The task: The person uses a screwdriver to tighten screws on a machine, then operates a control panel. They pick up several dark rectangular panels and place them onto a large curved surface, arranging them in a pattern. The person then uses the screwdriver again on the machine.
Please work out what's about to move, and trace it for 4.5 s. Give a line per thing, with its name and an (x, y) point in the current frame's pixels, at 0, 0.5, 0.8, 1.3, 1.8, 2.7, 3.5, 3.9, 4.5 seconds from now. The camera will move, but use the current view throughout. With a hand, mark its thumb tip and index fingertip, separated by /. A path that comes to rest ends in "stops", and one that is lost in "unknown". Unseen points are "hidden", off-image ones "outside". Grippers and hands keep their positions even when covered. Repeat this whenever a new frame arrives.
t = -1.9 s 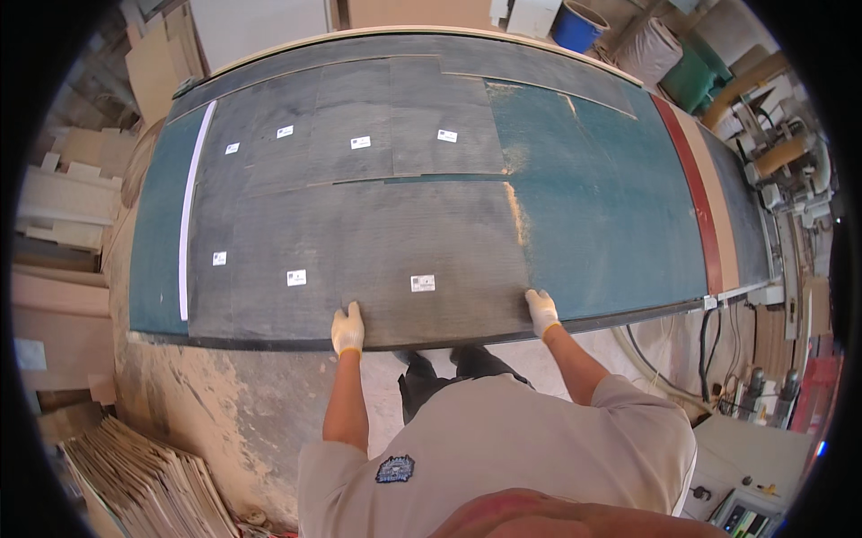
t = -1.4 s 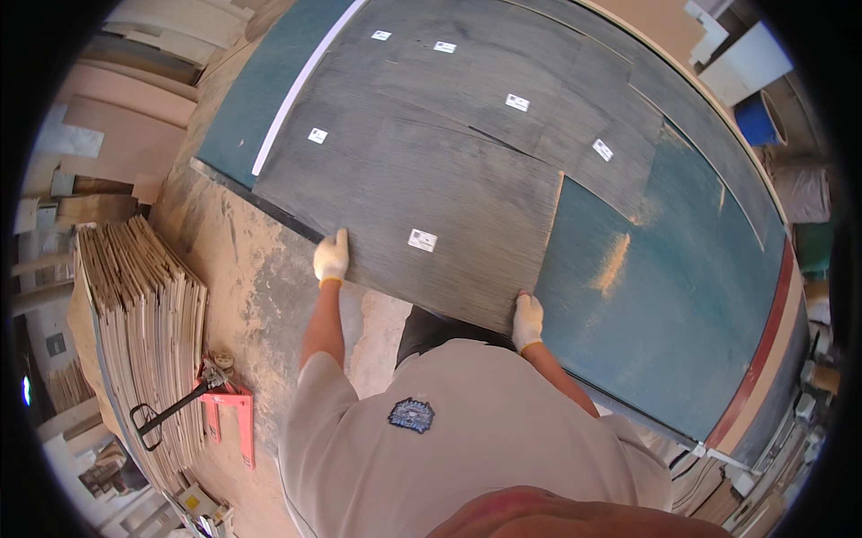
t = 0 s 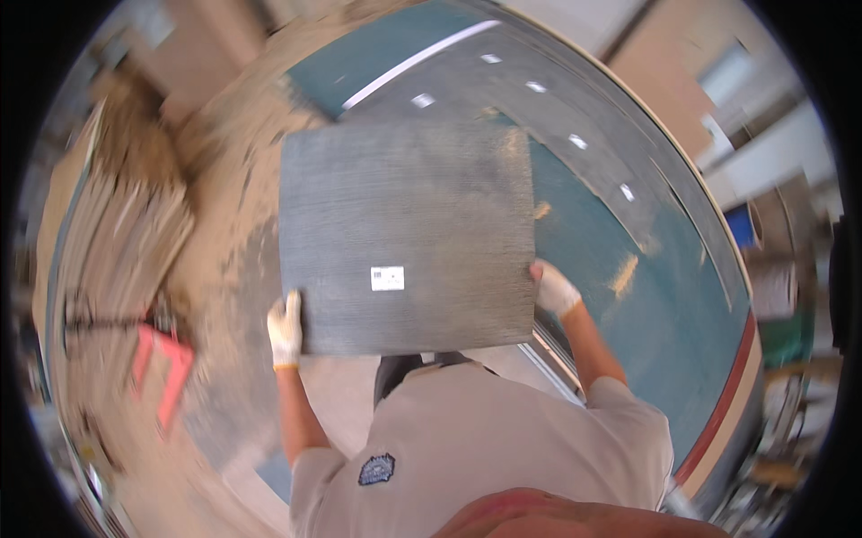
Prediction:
dark wood-grain panel with label: (407, 237) (372, 336) (345, 422) (301, 479) stops
dark wood-grain panel with label: (415, 102) hidden hidden hidden hidden (428, 103) (418, 95) (495, 86) (624, 179)
left hand: (298, 291)/(300, 297) (399, 499)/(408, 500) (475, 532)/(482, 530) (428, 531)/(435, 527) (372, 477)/(376, 479) (379, 127)/(373, 114) (348, 92)/(334, 105) (414, 92)/(406, 99) (473, 64)/(461, 58)
right hand: (525, 259)/(508, 259) (351, 363)/(355, 357) (334, 442)/(341, 432) (349, 467)/(352, 467) (451, 364)/(450, 362) (437, 188)/(451, 174) (398, 122)/(395, 139) (495, 147)/(496, 158) (620, 204)/(636, 204)

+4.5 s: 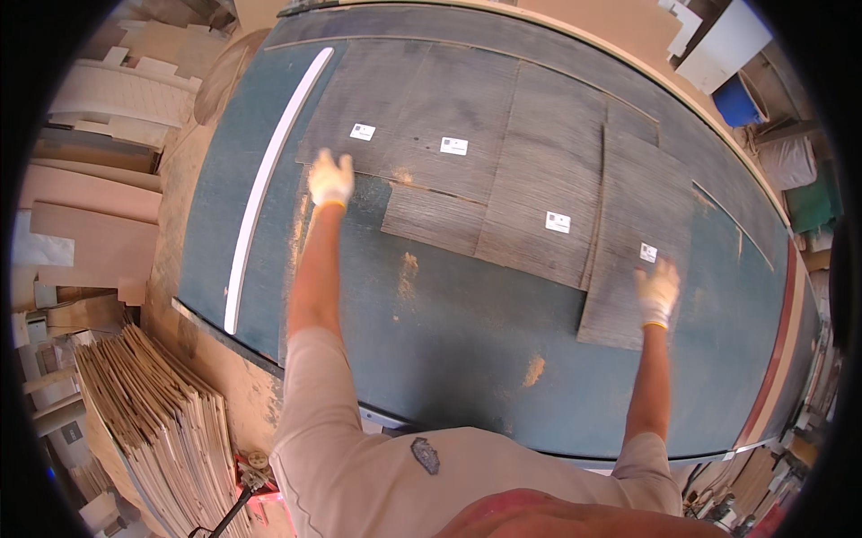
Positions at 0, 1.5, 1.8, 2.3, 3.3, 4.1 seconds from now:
dark wood-grain panel with label: (638, 239) (643, 259) stops
dark wood-grain panels with label: (366, 108) (272, 314) (311, 466) (417, 537) outside outside
left hand: (348, 157)/(327, 154) (218, 427)/(210, 406) outside outside outside (580, 533)/(581, 530)
right hand: (637, 272)/(658, 260) (393, 337)/(377, 317) (363, 451)/(354, 434) (413, 537)/(411, 527) outside (527, 520)/(528, 512)

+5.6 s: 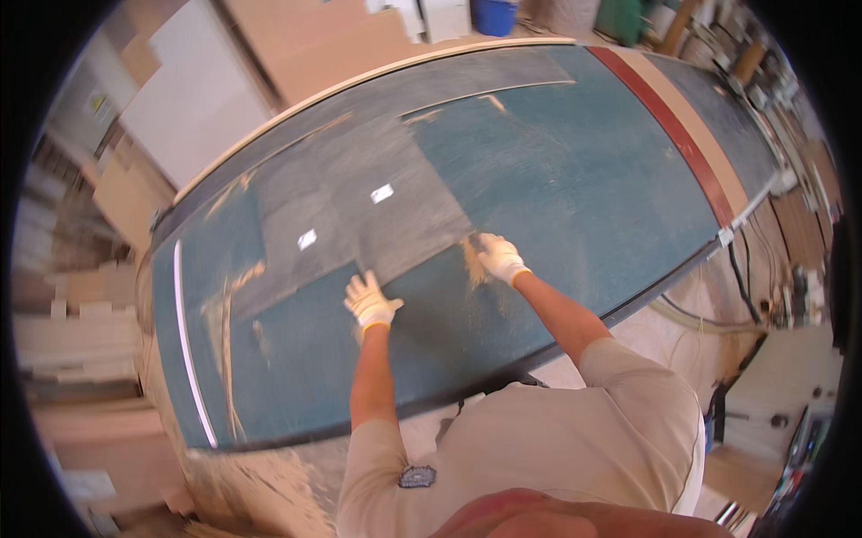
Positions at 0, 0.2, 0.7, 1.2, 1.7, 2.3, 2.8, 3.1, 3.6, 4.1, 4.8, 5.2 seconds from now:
dark wood-grain panel with label: (391, 199) (390, 187) (378, 177) (354, 272) (275, 222) (286, 220) (392, 326) (407, 453) outside outside outside outside
dark wood-grain panel with label: hidden hidden hidden hidden hidden hidden hidden hidden hidden hidden (588, 532) outside
dark wood-grain panel with label: (303, 222) (303, 222) (303, 222) (303, 222) (283, 222) (260, 222) hidden hidden hidden hidden hidden hidden
left hand: (398, 303)/(368, 274) (375, 285)/(344, 252) (349, 246)/(331, 242) (325, 333)/(315, 323) (272, 280)/(267, 281) (300, 281)/(288, 288) (390, 351)/(384, 354) (407, 462)/(395, 461) (554, 537)/(554, 526) (606, 537)/(609, 525) (577, 518)/(584, 512) (611, 506)/(613, 496)
right hand: (477, 260)/(476, 250) (449, 218)/(455, 207) (424, 205)/(438, 197) (440, 323)/(436, 330) (358, 231)/(373, 229) (375, 252)/(397, 234) (476, 285)/(476, 291) (469, 353)/(466, 347) (485, 519)/(483, 503) outside (537, 535)/outside (564, 527)/(553, 528)

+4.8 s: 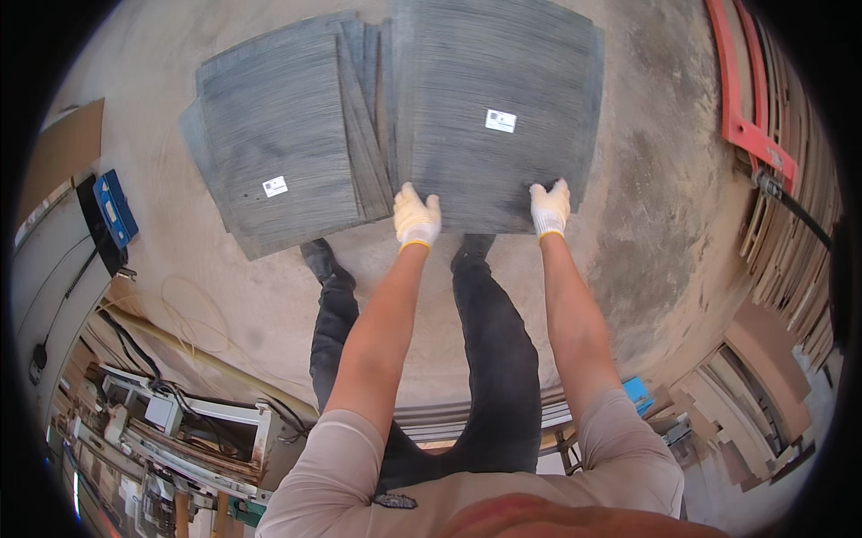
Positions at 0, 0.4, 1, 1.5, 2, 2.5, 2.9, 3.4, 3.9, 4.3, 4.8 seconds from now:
dark wood-grain panel with label: (501, 114) (410, 130) (337, 137) (312, 144) (290, 127) stops
dark wood-grain panel with label: (401, 114) (498, 143) (498, 143) (498, 143) (492, 141) (499, 139) (585, 282) (721, 353) (769, 312) (766, 251) (762, 252)
left hand: (434, 197)/(406, 186) (336, 203)/(329, 216) (313, 202)/(274, 188) (298, 225)/(264, 216) (416, 225)/(395, 205) (400, 227)/(374, 216) (484, 334)/(481, 331) (701, 365)/(688, 366) (742, 223)/(739, 230) (730, 323)/(726, 327) (739, 320)/(736, 322)
right hand: (535, 184)/(562, 179) (475, 196)/(497, 191) (407, 203)/(425, 176) (366, 190)/(392, 164) (534, 236)/(555, 235) (509, 259)/(524, 250) (597, 322)/(582, 320) (701, 373)/(696, 368) (767, 323)/(762, 323) (765, 268)/(762, 264) (767, 277)/(766, 276)

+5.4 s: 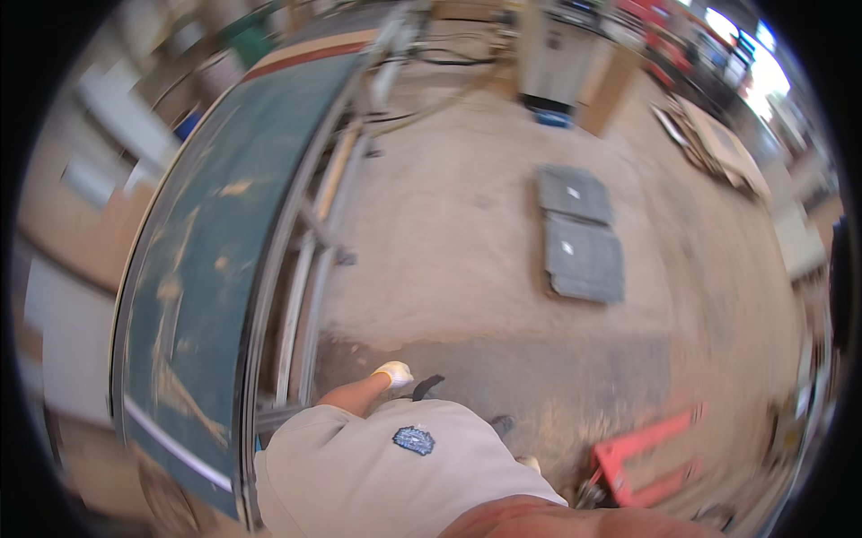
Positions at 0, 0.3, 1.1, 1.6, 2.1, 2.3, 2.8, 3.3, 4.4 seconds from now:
narrow dark offcut strip: hidden (181, 397) (174, 388) (156, 347) (179, 303) (187, 319) (454, 458) outside hidden
small rectangular offcut: hidden (176, 327) (176, 327) (176, 327) (190, 320) (188, 313) (413, 433) outside hidden
left hand: (410, 380)/(405, 380) (384, 359)/(383, 363) (206, 420)/(204, 428) (187, 375)/(181, 382) (199, 347)/(179, 334) (201, 327)/(186, 321) (393, 427)/(427, 408) outside unknown
right hand: (513, 457)/(511, 458) (534, 408)/(535, 406) (366, 317)/(367, 320) (372, 349)/(377, 351) (363, 404)/(369, 405) (347, 396)/(353, 392) (393, 454)/(427, 441) outside unknown

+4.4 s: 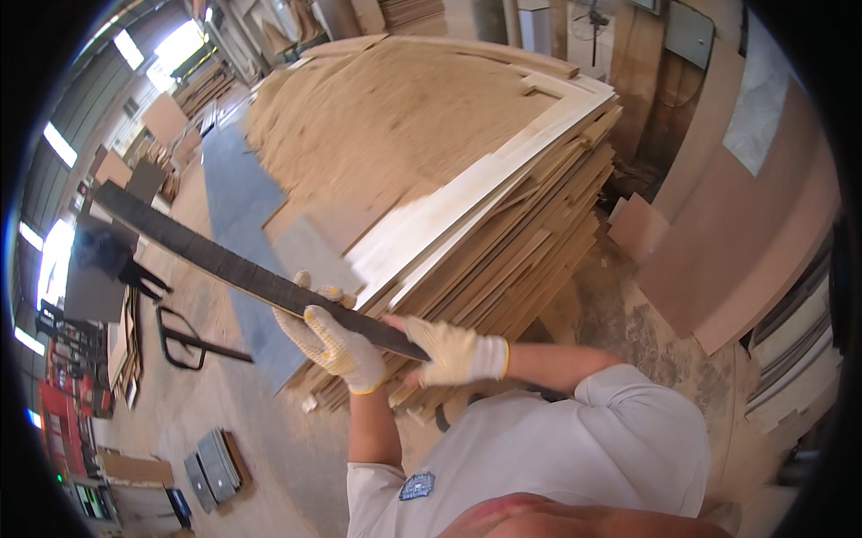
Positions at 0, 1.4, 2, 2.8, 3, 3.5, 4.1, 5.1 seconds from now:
long dark notched offcut: hidden hidden hidden hidden hidden outside outside (241, 337)
left hand: (310, 305)/(280, 286) (641, 487)/(640, 480) outside unknown
right hand: (410, 377)/(392, 316) (595, 514)/(590, 515) outside outside outside outside (624, 419)/(626, 416) (604, 499)/(606, 485)

